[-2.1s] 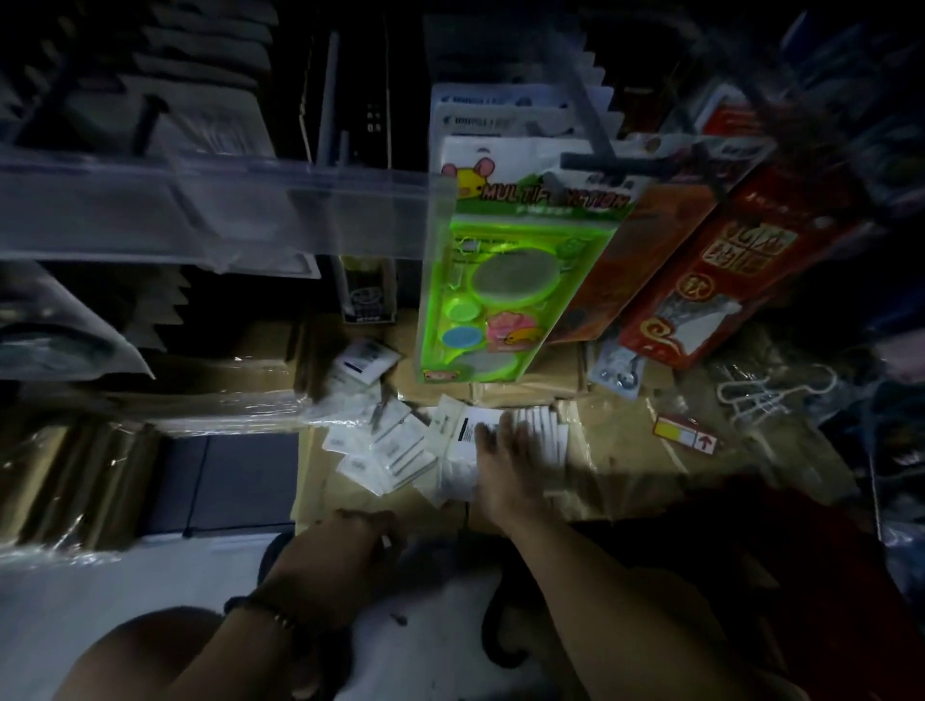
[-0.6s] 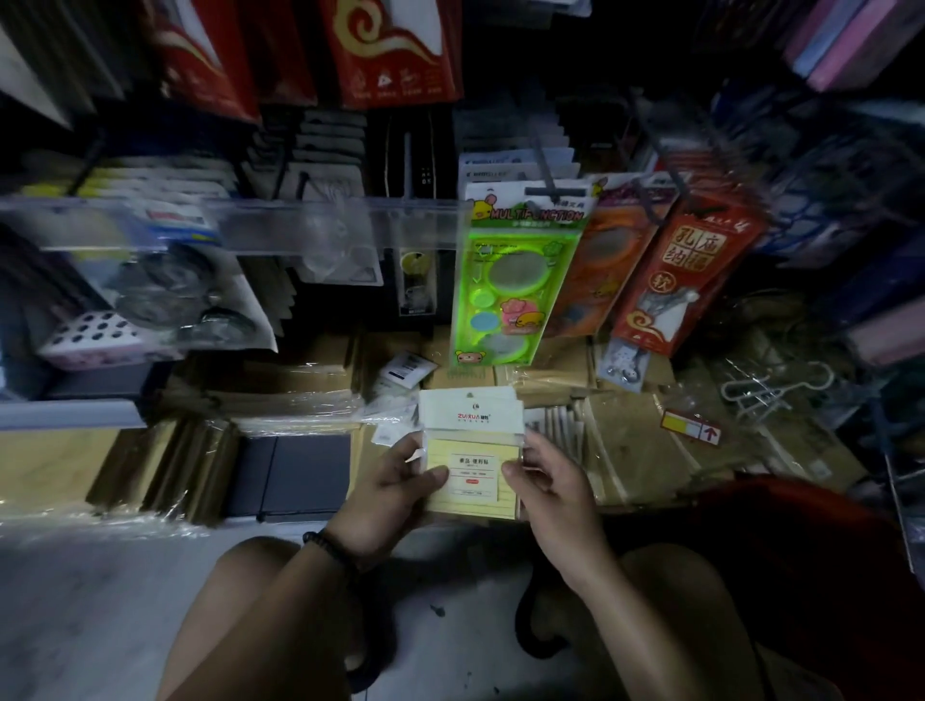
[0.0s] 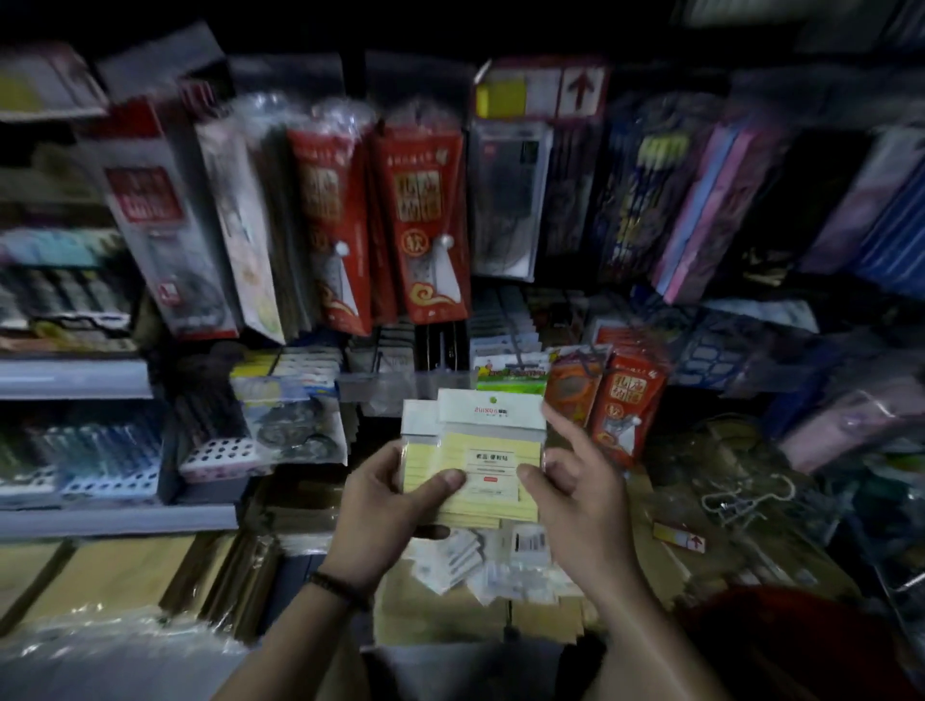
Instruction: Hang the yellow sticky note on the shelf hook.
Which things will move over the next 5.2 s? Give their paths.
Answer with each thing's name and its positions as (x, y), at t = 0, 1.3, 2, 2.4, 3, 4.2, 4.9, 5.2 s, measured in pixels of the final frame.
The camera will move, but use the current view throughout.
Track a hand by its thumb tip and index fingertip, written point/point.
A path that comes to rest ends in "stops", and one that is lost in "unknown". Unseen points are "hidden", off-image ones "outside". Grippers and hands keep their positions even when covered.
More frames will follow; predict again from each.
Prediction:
yellow sticky note pack: (490, 455) outside outside outside outside hidden hidden hidden
yellow sticky note pack: (423, 460) outside outside outside outside outside outside outside
left hand: (451, 480)/(440, 459) outside outside outside outside outside (433, 459)/(427, 464) (449, 555)/(447, 553)
right hand: (523, 464)/(545, 404) outside outside outside outside outside (536, 410)/(525, 403) (537, 566)/(535, 544)

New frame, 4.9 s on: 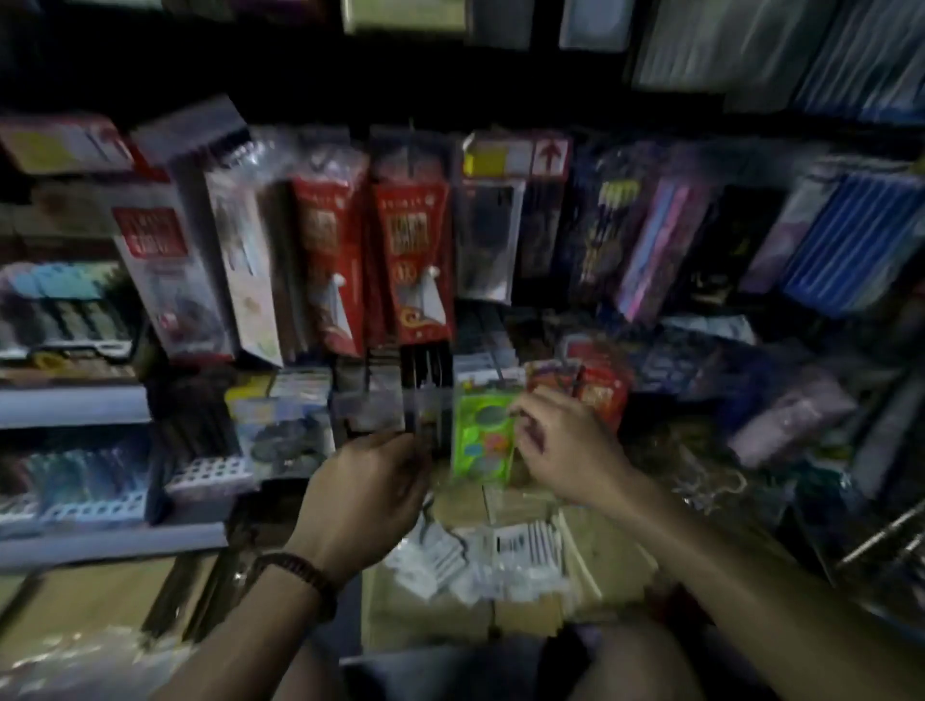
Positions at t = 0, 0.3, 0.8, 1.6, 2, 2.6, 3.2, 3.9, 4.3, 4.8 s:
yellow sticky note pack: (520, 554) (520, 554) (520, 554) (514, 539) (476, 529) (455, 524) (456, 347) outside outside outside
yellow sticky note pack: hidden hidden hidden hidden hidden hidden (386, 354) outside outside outside
left hand: (430, 469)/(423, 475) (439, 560)/(437, 559) (449, 583)/(450, 587) (453, 581)/(457, 582) (458, 554)/(436, 545) (449, 541)/(445, 526) (434, 371)/(420, 340) (236, 2)/outside outside outside
right hand: (517, 422)/(507, 416) (519, 567)/(517, 547) (528, 576)/(511, 527) (521, 556)/(511, 526) (484, 526)/(491, 524) (492, 533)/(489, 505) (488, 370)/(504, 306) (446, 21)/outside outside outside

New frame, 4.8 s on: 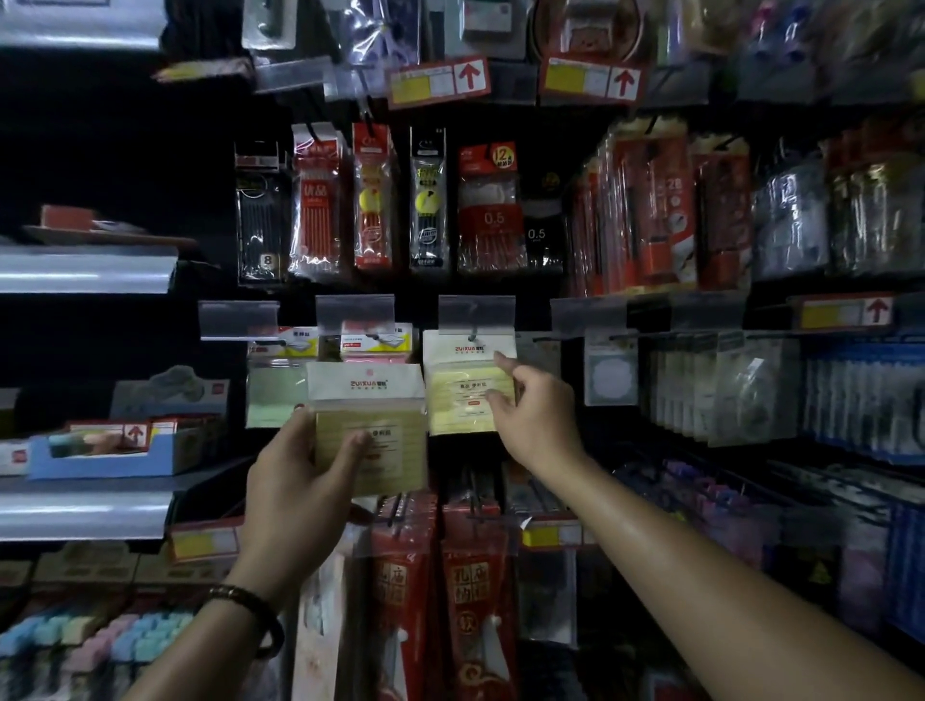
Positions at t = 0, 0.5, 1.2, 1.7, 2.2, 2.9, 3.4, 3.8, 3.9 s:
yellow sticky note pack: (470, 382) (474, 349) hidden hidden hidden hidden hidden hidden hidden
yellow sticky note pack: (367, 429) (428, 413) (476, 375) (474, 378) (468, 379) hidden hidden hidden hidden
left hand: (364, 435)/(358, 428) (423, 415)/(420, 410) (447, 394)/(443, 348) (450, 393)/(449, 331) (436, 418)/(443, 363) outside outside outside outside
right hand: (489, 387)/(499, 348) (486, 404)/(487, 362) (515, 384)/(513, 347) (515, 379)/(514, 343) (490, 413)/(498, 345) outside outside outside outside

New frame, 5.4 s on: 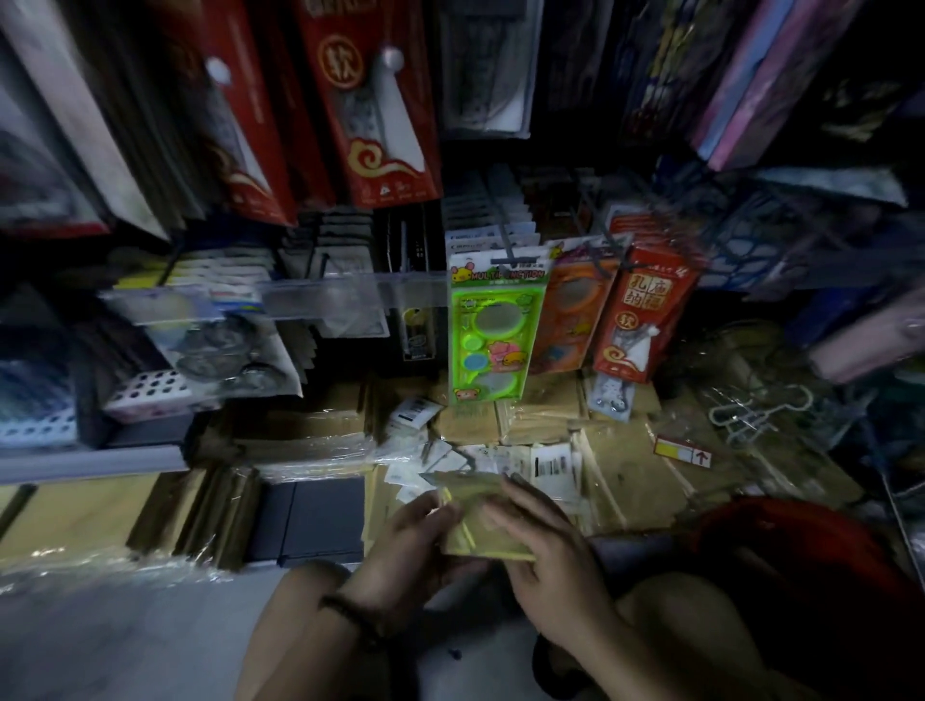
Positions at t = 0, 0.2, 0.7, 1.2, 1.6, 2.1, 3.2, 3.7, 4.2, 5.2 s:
yellow sticky note pack: (484, 517) (467, 494) (379, 252) outside hidden hidden hidden hidden hidden hidden
left hand: (461, 505)/(473, 498) (443, 513)/(450, 485) (335, 301)/(308, 243) unknown
right hand: (510, 545)/(480, 489) (504, 559)/(459, 498) (435, 258)/(452, 104) unknown

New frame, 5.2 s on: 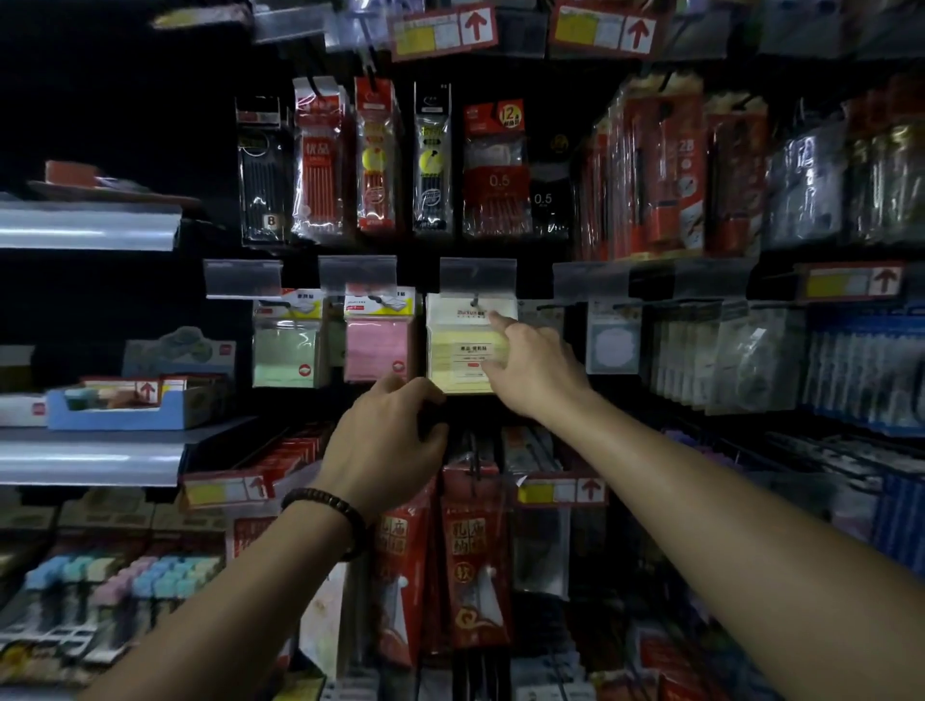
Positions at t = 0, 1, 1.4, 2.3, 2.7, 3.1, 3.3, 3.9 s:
yellow sticky note pack: hidden outside outside outside outside outside outside (488, 562)
yellow sticky note pack: hidden hidden hidden outside outside outside outside (410, 561)
left hand: (445, 419)/(443, 389) outside outside outside outside outside outside (458, 585)/(433, 541)
right hand: (487, 353)/(496, 303) outside outside outside outside outside outside (527, 558)/(517, 512)

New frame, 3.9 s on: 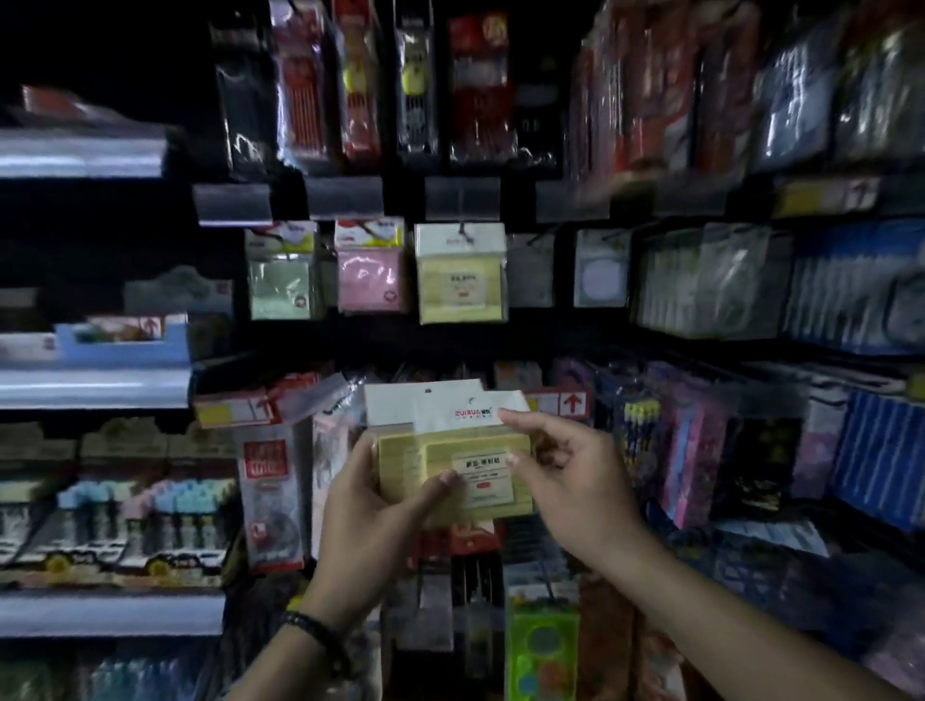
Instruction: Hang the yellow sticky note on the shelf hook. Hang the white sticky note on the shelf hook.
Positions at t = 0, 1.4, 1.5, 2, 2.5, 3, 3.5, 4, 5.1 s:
yellow sticky note pack: (474, 457) (459, 276) (460, 275) (454, 237) hidden hidden hidden hidden hidden
yellow sticky note pack: (402, 445) (351, 301) (353, 301) (414, 301) (456, 258) (458, 264) (459, 269) (461, 283) hidden
left hand: (448, 476)/(425, 440) (357, 319)/(350, 301) (360, 318)/(352, 300) (419, 317)/(407, 300) (444, 281)/(403, 237) (447, 272)/(435, 233) (424, 296)/(441, 236) (445, 406)/(446, 384) outside
right hand: (511, 455)/(501, 414) (490, 267)/(482, 246) (487, 268)/(481, 243) (465, 287)/(462, 244) (487, 275)/(488, 235) (488, 266)/(488, 233) (478, 297)/(479, 236) (532, 391)/(519, 383) outside

